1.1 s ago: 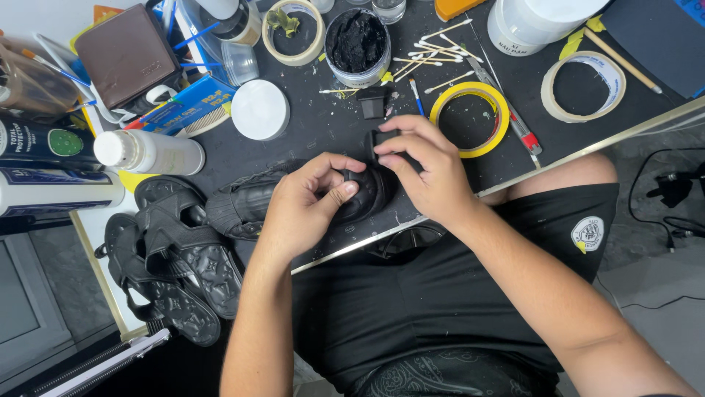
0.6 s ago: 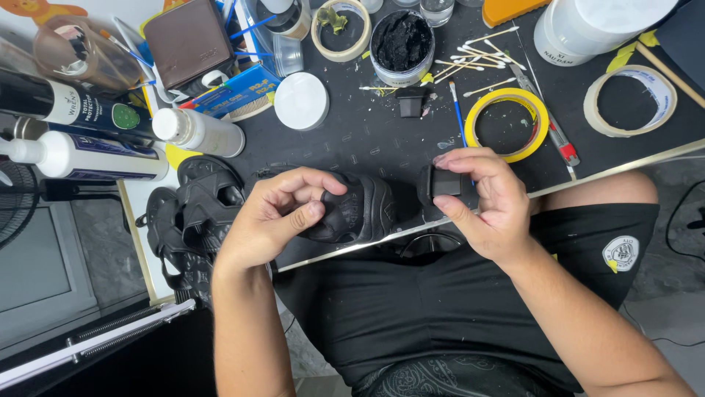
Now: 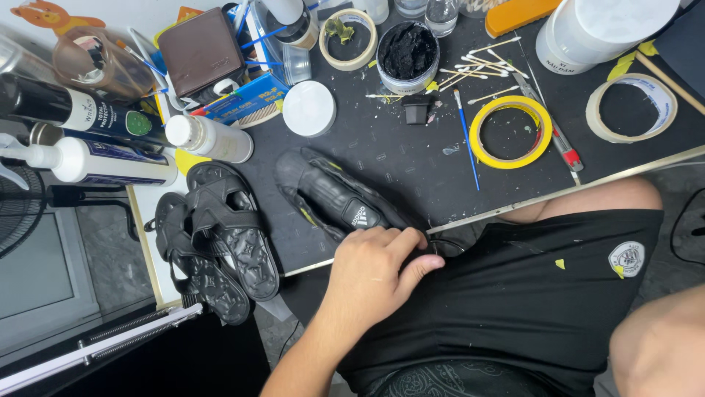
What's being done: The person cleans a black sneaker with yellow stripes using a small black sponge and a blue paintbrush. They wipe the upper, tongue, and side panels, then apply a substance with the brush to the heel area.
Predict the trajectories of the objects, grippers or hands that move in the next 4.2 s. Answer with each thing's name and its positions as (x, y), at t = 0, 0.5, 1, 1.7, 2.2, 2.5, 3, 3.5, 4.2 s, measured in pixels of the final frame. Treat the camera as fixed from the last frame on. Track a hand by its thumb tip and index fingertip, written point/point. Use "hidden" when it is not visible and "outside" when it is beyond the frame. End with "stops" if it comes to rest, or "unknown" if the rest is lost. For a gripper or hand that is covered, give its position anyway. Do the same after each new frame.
black sneaker with yellow stripes: (344, 205) (357, 214) (346, 216) (355, 199) (356, 206) (362, 204) (359, 203) (365, 196) (365, 196)
small black sponge applicator: hidden hidden (435, 69) (408, 63) (404, 225) (374, 257) hidden hidden hidden
left hand: (445, 265)/(417, 248) (410, 311)/(387, 274) (390, 241)/(365, 223) (316, 221)/(329, 205) (383, 307)/(319, 210) (394, 314)/(333, 210) (392, 312)/(325, 208) (400, 309)/(333, 206) (398, 303)/(336, 212)
right hand: (587, 271)/(573, 235) (543, 248)/(526, 223) (438, 74)/(437, 59) (417, 66)/(409, 55) (406, 231)/(410, 209) (381, 268)/(369, 255) (376, 251)/(361, 241) (374, 223)/(360, 217) (388, 239)/(368, 234)

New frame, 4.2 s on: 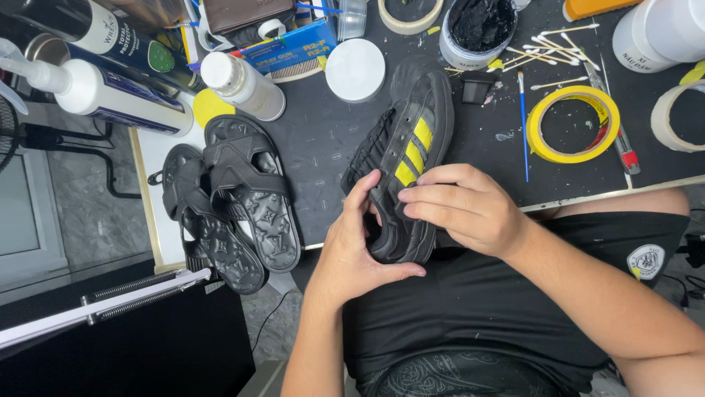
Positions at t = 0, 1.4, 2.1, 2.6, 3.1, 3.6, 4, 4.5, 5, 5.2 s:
small black sponge applicator: hidden (488, 21) (419, 197) (408, 184) (391, 179) (388, 181) (391, 179) (392, 208) (393, 238) (399, 192)
left hand: (423, 279)/(370, 175) (347, 195)/(364, 178) (373, 189)/(377, 173) (364, 184)/(377, 168) (355, 180)/(372, 177) (359, 185)/(369, 196) (358, 185)/(369, 194) (352, 185)/(367, 192) (352, 187)/(362, 185) (353, 185)/(363, 182)
right hand: (430, 211)/(412, 202) (505, 23)/(494, 12) (412, 202)/(419, 188) (405, 192)/(408, 174) (401, 183)/(396, 166) (399, 187)/(388, 171) (399, 188)/(383, 177) (401, 216)/(380, 206) (400, 242)/(386, 241) (411, 217)/(392, 212)

